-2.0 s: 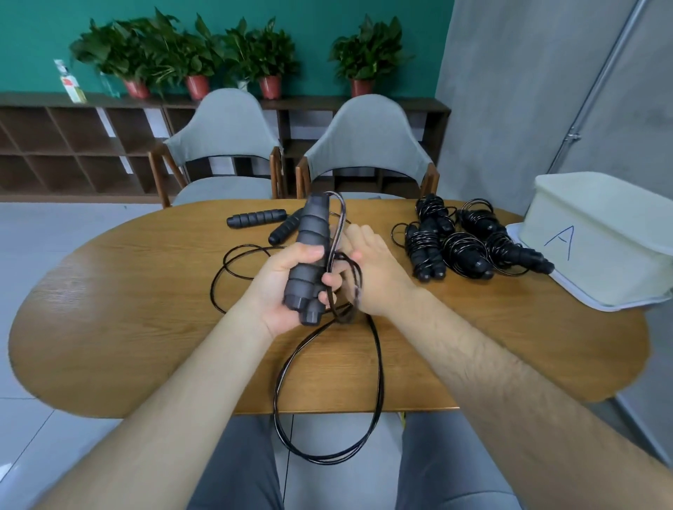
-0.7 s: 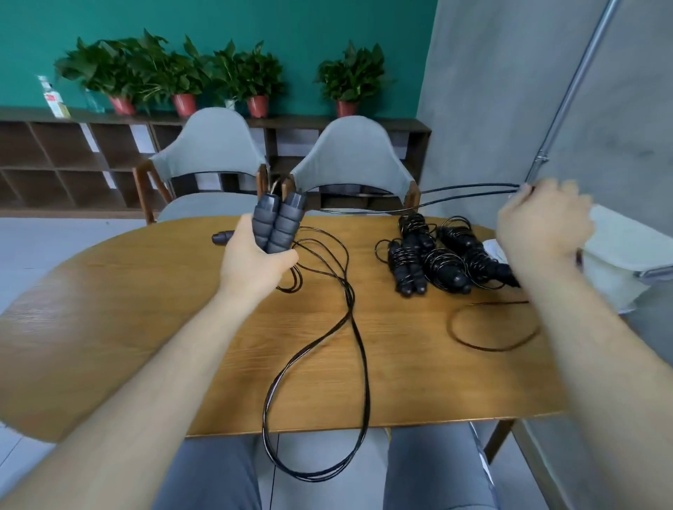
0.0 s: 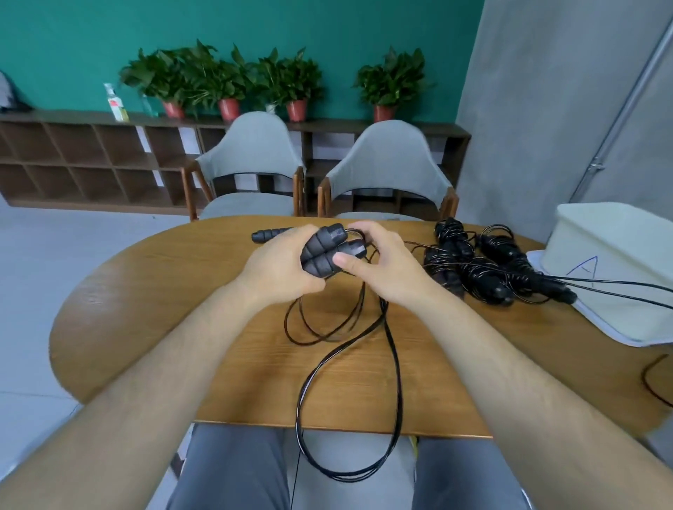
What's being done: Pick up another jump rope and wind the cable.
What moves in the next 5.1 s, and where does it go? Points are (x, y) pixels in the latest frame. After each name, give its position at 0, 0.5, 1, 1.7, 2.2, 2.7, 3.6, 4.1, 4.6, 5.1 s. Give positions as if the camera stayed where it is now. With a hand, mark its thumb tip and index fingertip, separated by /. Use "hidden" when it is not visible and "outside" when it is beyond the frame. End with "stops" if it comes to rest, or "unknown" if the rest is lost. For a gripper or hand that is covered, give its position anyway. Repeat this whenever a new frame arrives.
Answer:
black jump rope with foam handles: (331, 250) (300, 235) (279, 216) (309, 220) (302, 255) (322, 224) (329, 252) (321, 213) (313, 258) (332, 203)
left hand: (323, 281)/(322, 248) (288, 259)/(291, 208) (270, 237)/(268, 173) (308, 241)/(293, 193) (291, 270)/(303, 222) (320, 253)/(322, 199) (318, 281)/(320, 223) (311, 242)/(292, 200) (293, 267)/(303, 240) (316, 247)/(301, 190)
right hand: (336, 257)/(346, 229) (350, 233)/(344, 254) (364, 233)/(361, 250) (322, 252)/(310, 278) (317, 243)/(334, 254) (340, 231)/(331, 243) (336, 209)/(345, 226) (309, 258)/(303, 268) (312, 238)/(322, 246) (331, 240)/(341, 256)

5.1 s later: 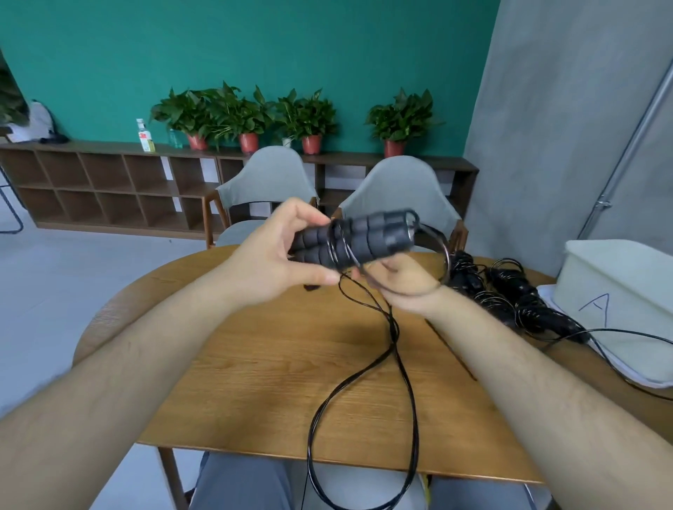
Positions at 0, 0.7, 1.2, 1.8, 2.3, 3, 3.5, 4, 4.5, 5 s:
black jump rope with foam handles: (352, 240) (311, 271) (341, 238) (305, 253) (343, 283) (321, 207) (373, 217) (363, 278) (341, 247) (325, 266)
left hand: (338, 281)/(326, 228) (291, 288)/(289, 256) (327, 284)/(309, 232) (286, 269)/(282, 235) (321, 316)/(321, 270) (320, 246)/(298, 216) (363, 247)/(345, 212) (346, 291)/(351, 260) (333, 280)/(307, 242) (323, 284)/(302, 265)
right hand: (350, 273)/(359, 288) (353, 266)/(357, 276) (366, 249)/(362, 267) (347, 271)/(360, 280) (353, 255)/(373, 269) (383, 274)/(388, 303) (391, 269)/(404, 287) (356, 256)/(367, 256) (337, 277)/(342, 297) (355, 300)/(363, 309)

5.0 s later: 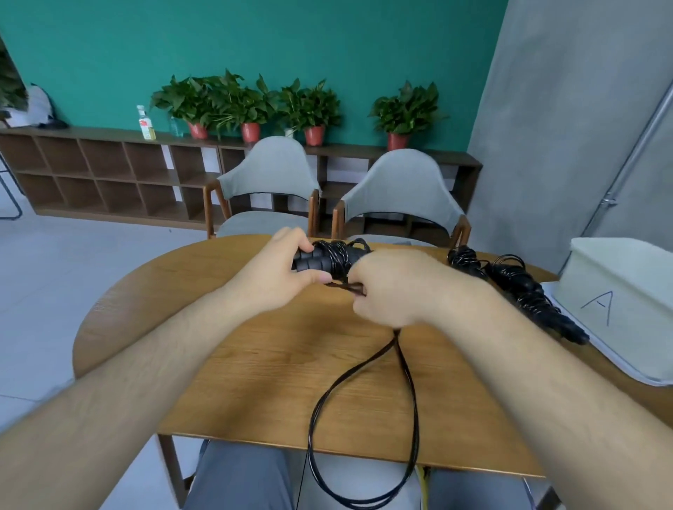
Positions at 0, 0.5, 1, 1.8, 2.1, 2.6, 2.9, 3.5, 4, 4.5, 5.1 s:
black jump rope with foam handles: (331, 259) (351, 312) (338, 199) (335, 206) (337, 206) (343, 218) (344, 214) (347, 210) (347, 209) (368, 208) (354, 210)
left hand: (328, 277)/(307, 257) (332, 327)/(332, 290) (314, 203)/(343, 208) (317, 217)/(355, 216) (324, 219)/(356, 216) (336, 232)/(364, 228) (336, 229)/(361, 226) (340, 223)/(368, 218) (344, 226)/(373, 219) (386, 243)/(370, 227) (364, 232)/(359, 232)
right hand: (362, 293)/(369, 303) (347, 264)/(337, 261) (366, 223)/(359, 216) (356, 246)/(356, 207) (356, 244)/(356, 216) (361, 245)/(360, 224) (362, 237)/(368, 221) (368, 231)/(374, 215) (365, 235)/(362, 222) (406, 223)/(401, 225) (394, 251)/(386, 231)

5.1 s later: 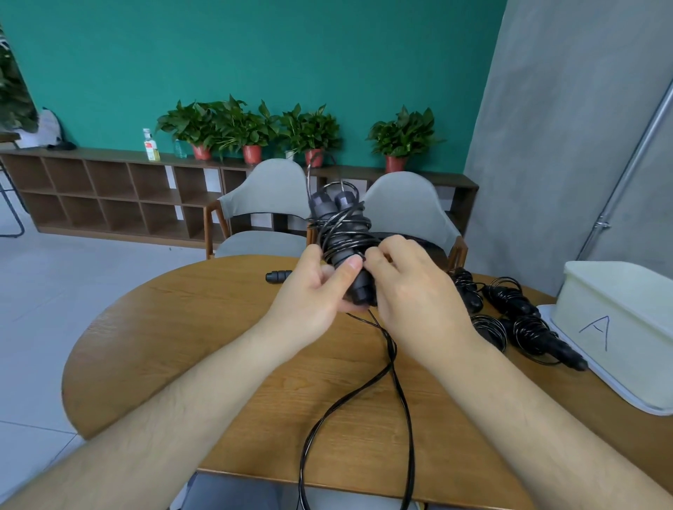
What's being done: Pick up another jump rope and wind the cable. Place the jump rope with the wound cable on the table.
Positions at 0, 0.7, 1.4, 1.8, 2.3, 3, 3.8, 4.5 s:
black jump rope with foam handles: (345, 237) (354, 261) (344, 258) (344, 257) (352, 261) (368, 267) (540, 349) (534, 373)
left hand: (354, 259)/(350, 258) (356, 293)/(356, 279) (341, 256)/(348, 265) (338, 269)/(345, 267) (347, 277)/(354, 271) (362, 280)/(375, 273) (542, 353)/(530, 351) (521, 370)/(515, 355)
right hand: (384, 277)/(376, 257) (368, 273)/(379, 289) (356, 281)/(358, 290) (353, 278)/(368, 252) (364, 286)/(378, 286) (375, 280)/(391, 249) (564, 357)/(576, 350) (547, 370)/(575, 361)

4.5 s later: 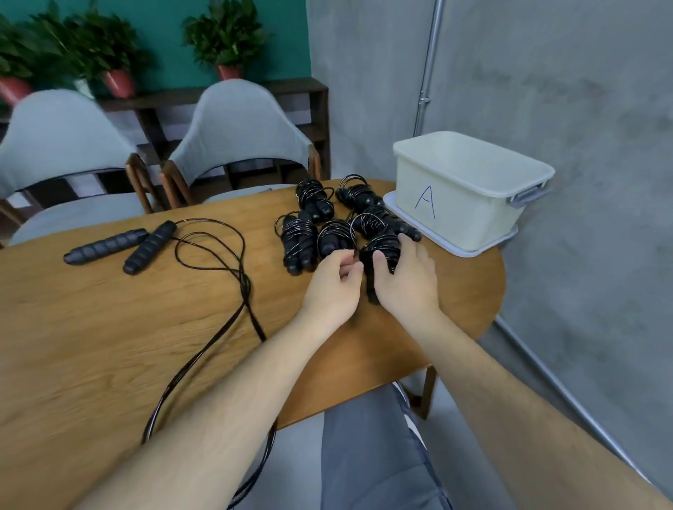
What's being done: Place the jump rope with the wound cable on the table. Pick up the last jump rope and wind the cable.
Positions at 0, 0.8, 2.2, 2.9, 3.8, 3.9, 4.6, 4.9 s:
black jump rope with foam handles: (135, 245) (135, 245) (126, 250) (118, 260) outside outside outside outside
left hand: (357, 262)/(353, 248) (129, 312)/(133, 299) (129, 264)/(97, 243) (113, 283)/(87, 265) outside outside outside (83, 123)/(54, 79)
right hand: (379, 253)/(402, 235) (163, 297)/(161, 274) (137, 279)/(112, 255) (142, 281)/(127, 259) (82, 116)/(72, 152) (86, 130)/(84, 169) (98, 190)/(126, 236) unknown

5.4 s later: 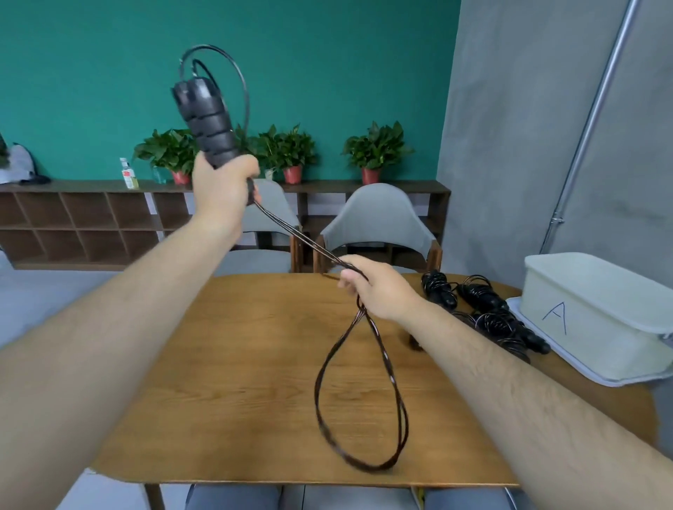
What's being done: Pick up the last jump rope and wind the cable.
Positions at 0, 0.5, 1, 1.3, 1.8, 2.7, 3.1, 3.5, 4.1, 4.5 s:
black jump rope with foam handles: (210, 126) (50, 129) (125, 145) (163, 116) (166, 130) (49, 168) (183, 310) (207, 347) (199, 365) (194, 364)
left hand: (254, 173)/(236, 162) (120, 161)/(90, 156) (161, 187)/(134, 173) (196, 166)/(177, 148) (196, 168)/(177, 156) (94, 191)/(61, 191) (187, 334)/(167, 330) (211, 364)/(187, 360) (319, 231)/(318, 248) (279, 211)/(287, 222)
right hand: (345, 270)/(334, 268) (428, 258)/(430, 262) (431, 251)/(438, 255) (415, 265)/(422, 246) (281, 307)/(277, 303) (354, 267)/(344, 275) (365, 256)/(352, 260) (374, 252)/(364, 272) (375, 240)/(371, 245) (441, 228)/(444, 237)

